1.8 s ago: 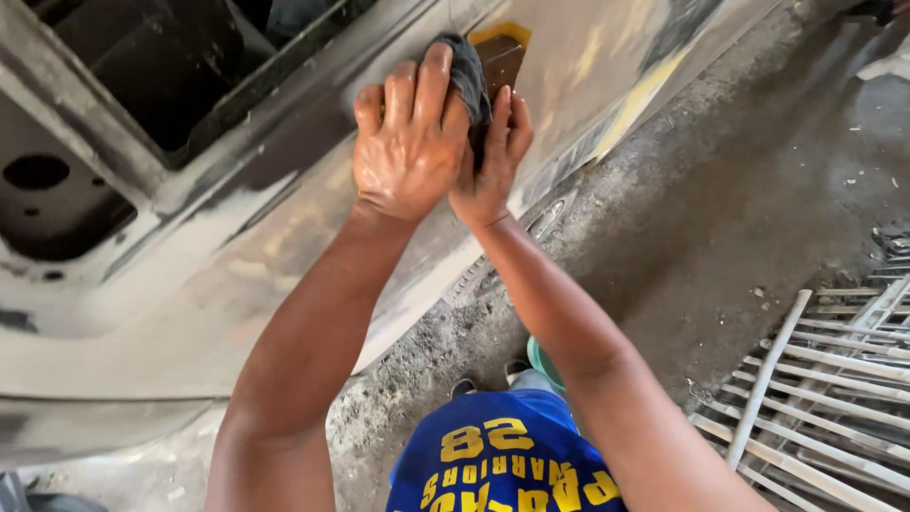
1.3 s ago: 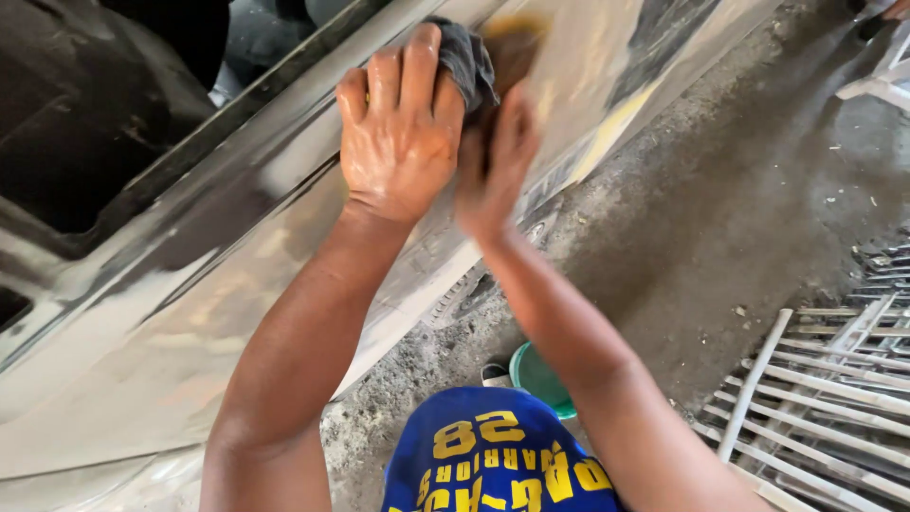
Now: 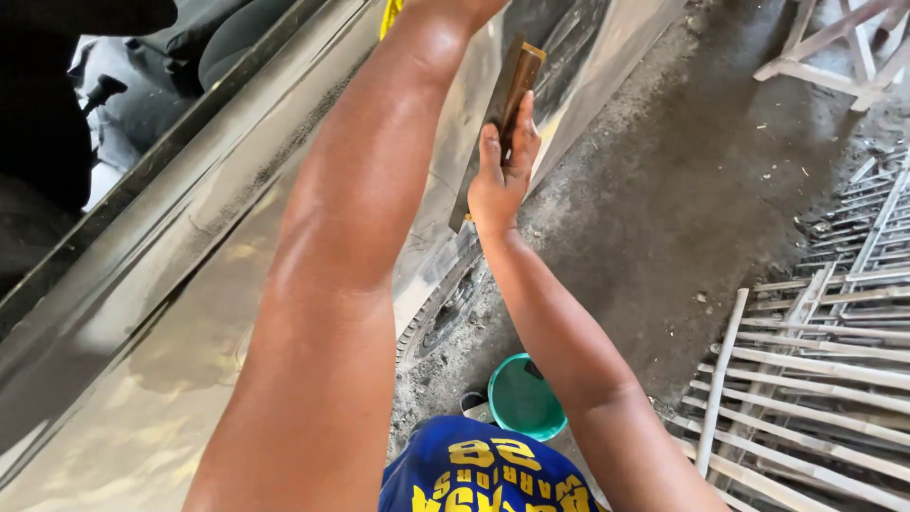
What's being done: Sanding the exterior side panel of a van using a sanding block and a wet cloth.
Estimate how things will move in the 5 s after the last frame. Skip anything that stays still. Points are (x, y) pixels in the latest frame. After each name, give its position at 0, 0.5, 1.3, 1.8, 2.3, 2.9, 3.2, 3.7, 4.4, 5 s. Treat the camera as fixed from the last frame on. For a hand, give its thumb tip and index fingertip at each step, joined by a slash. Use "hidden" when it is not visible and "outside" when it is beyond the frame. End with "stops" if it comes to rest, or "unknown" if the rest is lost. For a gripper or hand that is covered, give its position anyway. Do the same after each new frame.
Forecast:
brown sanding block with yellow edge: (503, 121) (462, 140) outside (405, 36) (353, 106) (448, 16) (375, 128) (462, 9) (306, 174) (396, 122)
gray and yellow wet cloth: (378, 76) (411, 47) (217, 179) (193, 172) (191, 166) (244, 148) (285, 163) (215, 196) (209, 208) (266, 176)
right hand: (493, 128)/(532, 95) (438, 157)/(480, 122) outside (396, 43)/outside (348, 143)/(361, 89) (432, 75)/outside (379, 181)/(393, 108) (424, 76)/outside (353, 187)/(349, 127) (408, 152)/(418, 98)

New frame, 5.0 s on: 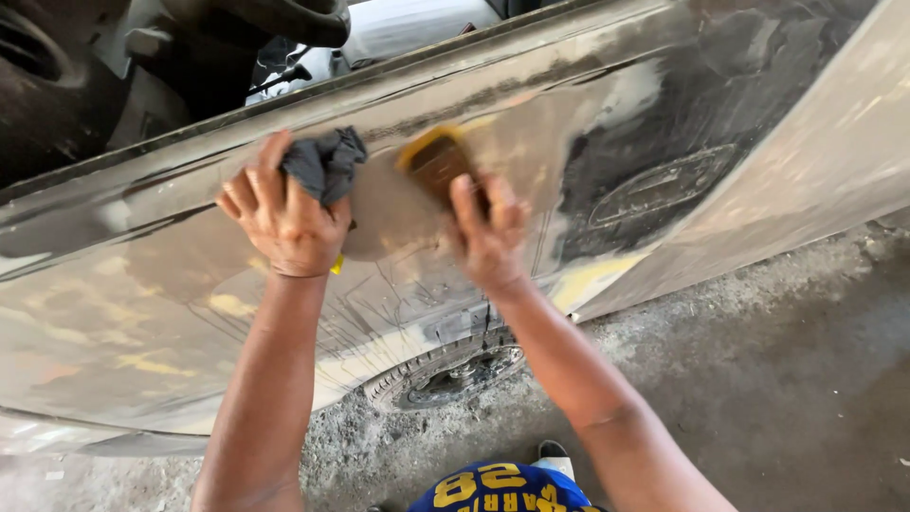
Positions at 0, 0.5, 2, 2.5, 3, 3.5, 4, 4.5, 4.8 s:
brown sanding block with yellow edge: (451, 182) (490, 205) (563, 147) (577, 201) (566, 204) (524, 191) (546, 177) (578, 71) (491, 193)
gray and yellow wet cloth: (324, 171) (439, 133) (444, 143) (568, 162) (534, 127) (342, 220) (332, 208) (346, 197) (373, 181)
left hand: (325, 176)/(303, 160) (430, 148)/(428, 121) (430, 159)/(428, 136) (556, 174)/(553, 145) (503, 146)/(512, 111) (329, 223)/(325, 203) (309, 206)/(320, 174) (328, 187)/(342, 145) (363, 190)/(343, 143)
right hand: (454, 208)/(471, 173) (484, 233)/(497, 201) (531, 172)/(574, 142) (543, 218)/(593, 196) (536, 227)/(575, 202) (495, 220)/(532, 187) (515, 177)/(582, 168) (540, 83)/(610, 44) (485, 206)/(512, 174)

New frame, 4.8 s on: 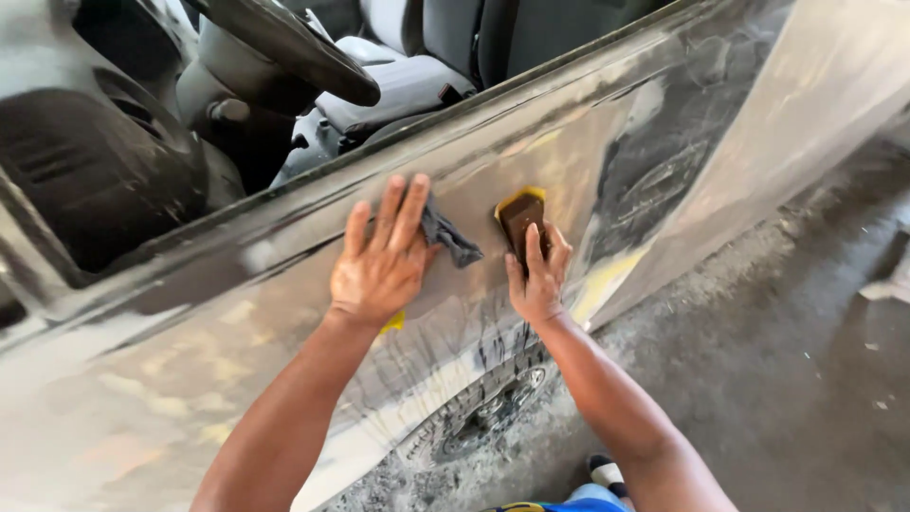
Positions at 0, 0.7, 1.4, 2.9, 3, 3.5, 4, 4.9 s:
brown sanding block with yellow edge: (525, 232) (569, 166) (559, 200) (608, 155) (530, 193) (608, 155) (612, 150) (523, 257)
gray and yellow wet cloth: (438, 239) (410, 266) (412, 271) (403, 267) (401, 267) (403, 268) (404, 268) (446, 232)
left hand: (430, 248)/(410, 214) (408, 258)/(383, 230) (408, 264)/(381, 237) (400, 262)/(372, 240) (401, 264)/(372, 241) (405, 262)/(380, 245) (405, 262)/(376, 239) (449, 227)/(433, 200)
right hand: (518, 244)/(543, 213) (551, 196)/(576, 158) (540, 225)/(561, 194) (577, 180)/(624, 146) (519, 216)/(537, 184) (577, 181)/(622, 150) (578, 181)/(617, 146) (514, 282)/(533, 248)

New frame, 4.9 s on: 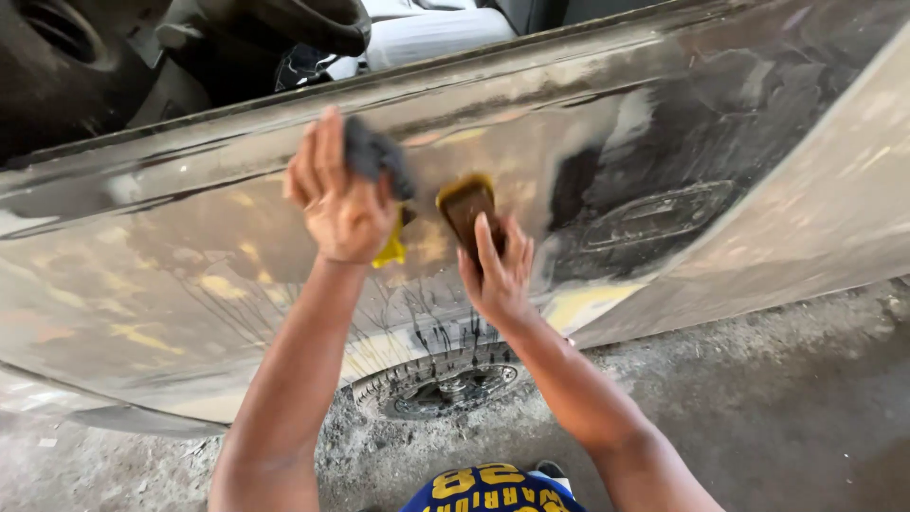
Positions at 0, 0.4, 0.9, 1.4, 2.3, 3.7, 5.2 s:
brown sanding block with yellow edge: (475, 225) (636, 230) (550, 221) (291, 199) (458, 140) (233, 214) (348, 177)
gray and yellow wet cloth: (377, 171) (588, 173) (384, 141) (172, 210) (138, 203) (167, 225) (168, 234)
left hand: (384, 166)/(364, 130) (597, 153)/(600, 119) (397, 130)/(375, 72) (160, 196)/(124, 157) (134, 196)/(89, 178) (176, 223)/(138, 189) (176, 232)/(143, 204)
right hand: (462, 249)/(482, 217) (599, 251)/(657, 228) (521, 246)/(558, 214) (320, 225)/(303, 193) (407, 173)/(442, 132) (251, 248)/(219, 212) (346, 209)/(343, 170)

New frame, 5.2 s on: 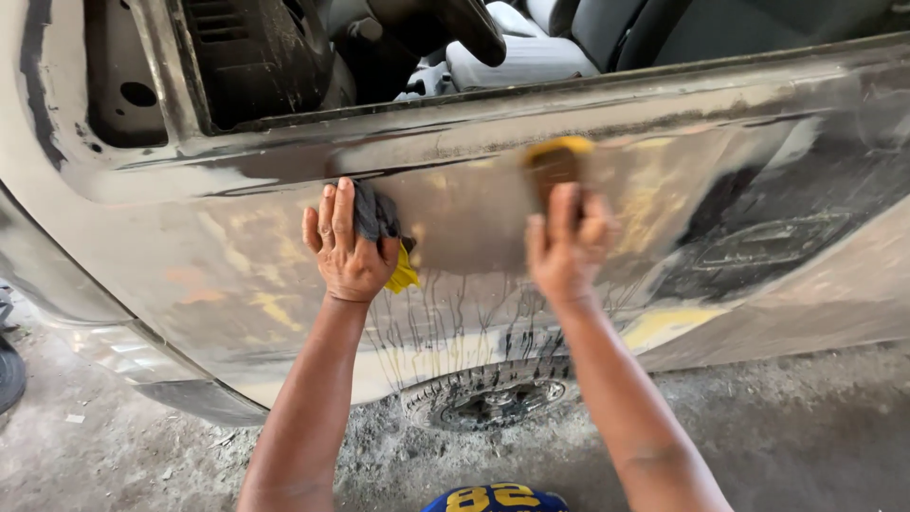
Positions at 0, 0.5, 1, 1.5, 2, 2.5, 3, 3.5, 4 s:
brown sanding block with yellow edge: (556, 192) (421, 225) (448, 181) (547, 173) (669, 155) (650, 147) (410, 192) (428, 183) (549, 164)
gray and yellow wet cloth: (378, 225) (357, 224) (315, 202) (313, 205) (309, 207) (304, 207) (299, 210) (282, 214) (284, 208)
left hand: (385, 224)/(365, 197) (366, 226)/(345, 189) (323, 204)/(307, 174) (323, 204)/(307, 172) (315, 203)/(297, 171) (311, 207)/(289, 170) (305, 214)/(290, 178) (288, 213)/(274, 182) (296, 216)/(283, 187)
right hand: (535, 219)/(566, 186) (431, 260)/(426, 227) (419, 205)/(453, 174) (517, 187)/(563, 168) (634, 156)/(703, 143) (614, 162)/(677, 136) (408, 221)/(423, 187) (398, 209)/(430, 177) (510, 179)/(559, 157)

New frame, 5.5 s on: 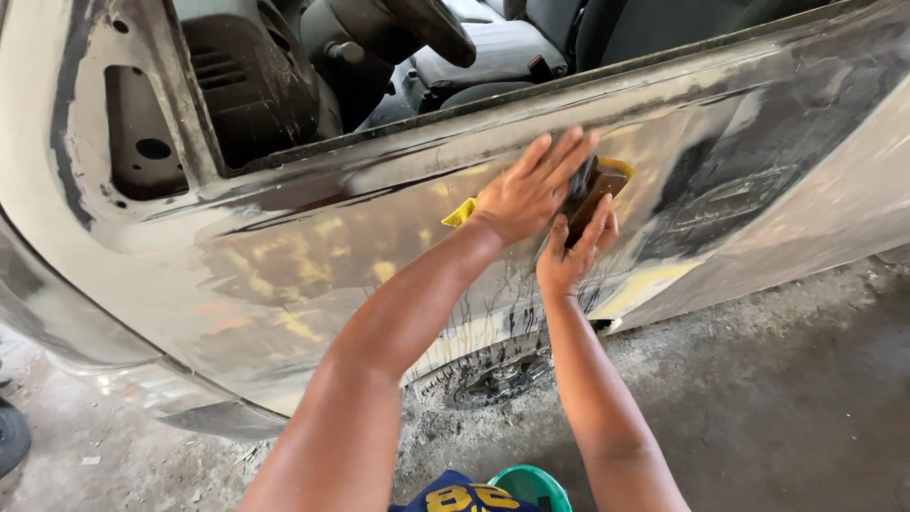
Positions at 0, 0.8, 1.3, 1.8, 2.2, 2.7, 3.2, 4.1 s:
brown sanding block with yellow edge: (593, 203) (617, 196) (510, 181) (475, 172) (321, 229) (428, 211) (566, 172) (309, 238)
gray and yellow wet cloth: (547, 188) (489, 254) (260, 240) (134, 269) (211, 226) stops
left hand: (558, 191)/(571, 155) (496, 273)/(510, 251) (262, 238)/(235, 204) (138, 265)/(102, 237) (231, 235)/(205, 203) (226, 240)/(192, 207) stops
right hand: (562, 217)/(610, 197) (591, 203)/(641, 184) (476, 198)/(524, 175) (450, 197)/(478, 170) (345, 253)/(334, 224) (405, 234)/(434, 207) (534, 181)/(586, 162) (321, 251)/(335, 218)

